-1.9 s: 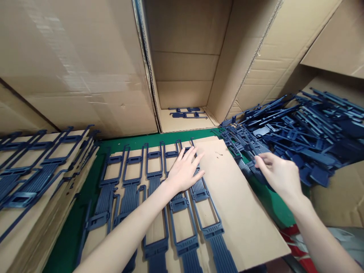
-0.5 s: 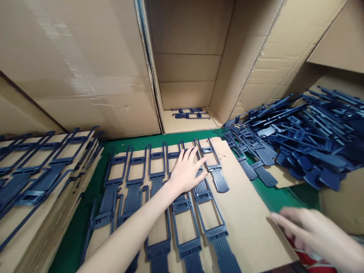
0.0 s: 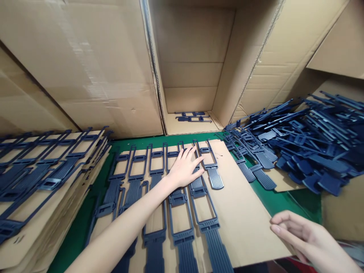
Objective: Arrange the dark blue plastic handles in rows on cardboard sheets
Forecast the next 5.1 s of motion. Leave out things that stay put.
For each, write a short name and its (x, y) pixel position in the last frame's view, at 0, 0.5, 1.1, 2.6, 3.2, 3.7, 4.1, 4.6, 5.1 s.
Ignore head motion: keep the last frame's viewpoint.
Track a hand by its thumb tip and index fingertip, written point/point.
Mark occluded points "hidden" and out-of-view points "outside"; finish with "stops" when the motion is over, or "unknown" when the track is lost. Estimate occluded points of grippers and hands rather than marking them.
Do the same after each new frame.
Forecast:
dark blue plastic handle: (255, 168) (255, 168) (244, 161) (247, 204) (239, 216) (232, 217) (227, 217) (225, 217) (227, 219)
right hand: (270, 224)/(269, 227) (259, 184)/(259, 182) (250, 168)/(248, 163) (260, 220)/(256, 210) (250, 213)/(243, 203) (222, 199)/(214, 193) (218, 199)/(212, 193) (218, 198)/(209, 186) (258, 176)/(263, 169)

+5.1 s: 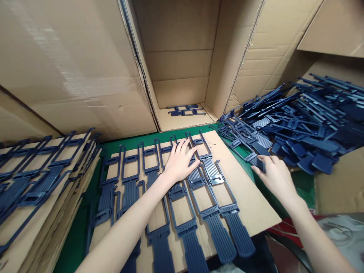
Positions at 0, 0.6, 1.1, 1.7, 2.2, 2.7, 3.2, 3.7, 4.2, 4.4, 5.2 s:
dark blue plastic handle: (251, 157) (259, 154) (235, 158) (224, 153) (225, 153) (226, 152) (222, 152) stops
dark blue plastic handle: hidden hidden hidden (250, 155) (250, 155) (250, 155) (249, 155) (252, 156) (259, 188) (255, 193) (258, 195)
right hand: (254, 163)/(259, 157) (269, 160)/(267, 155) (241, 166)/(238, 158) (228, 167)/(225, 155) (228, 166)/(229, 158) (228, 163)/(231, 156) (243, 159)/(246, 153) (254, 162)/(258, 155) (260, 195)/(264, 186) (257, 201)/(258, 183) (255, 196)/(249, 180)

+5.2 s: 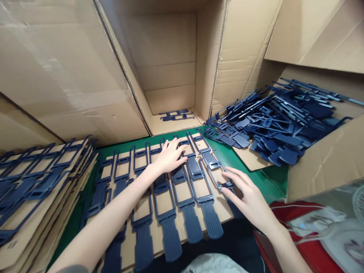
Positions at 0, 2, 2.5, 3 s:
dark blue plastic handle: (190, 155) (189, 161) (189, 161) (186, 163)
dark blue plastic handle: (205, 150) (202, 158) stops
dark blue plastic handle: (226, 186) (222, 201) (222, 201) (217, 204)
left hand: (187, 158)/(188, 147) outside outside outside

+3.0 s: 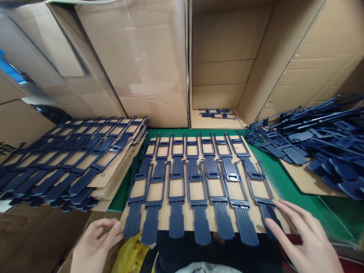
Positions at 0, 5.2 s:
cardboard sheet with rows of blue handles: (196, 177) (79, 152)
left hand: (125, 223)/(112, 223) outside
right hand: (272, 224)/(274, 205) (99, 175)/(104, 166)

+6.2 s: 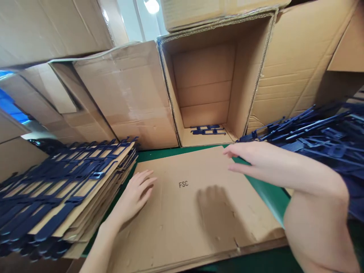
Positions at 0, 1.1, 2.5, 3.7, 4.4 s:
dark blue plastic handle: hidden (247, 146) (258, 147) (189, 178) (176, 169)
left hand: (150, 190)/(158, 180) (159, 171)/(157, 163) (158, 169)/(157, 164) (156, 163)/(157, 155) (154, 162)/(156, 156)
right hand: (228, 169)/(224, 161) (241, 148)/(233, 145) (255, 131)/(256, 122) (184, 175)/(189, 179) (173, 164)/(170, 160)

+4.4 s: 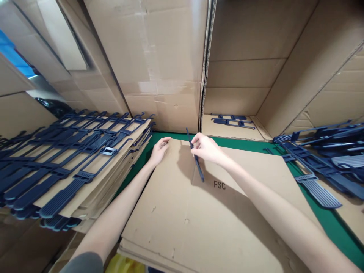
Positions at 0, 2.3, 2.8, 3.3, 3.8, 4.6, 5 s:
dark blue plastic handle: (196, 158) (169, 158) (169, 159) stops
dark blue plastic handle: hidden hidden (245, 149) (201, 170) (205, 181) (210, 169) (202, 165)

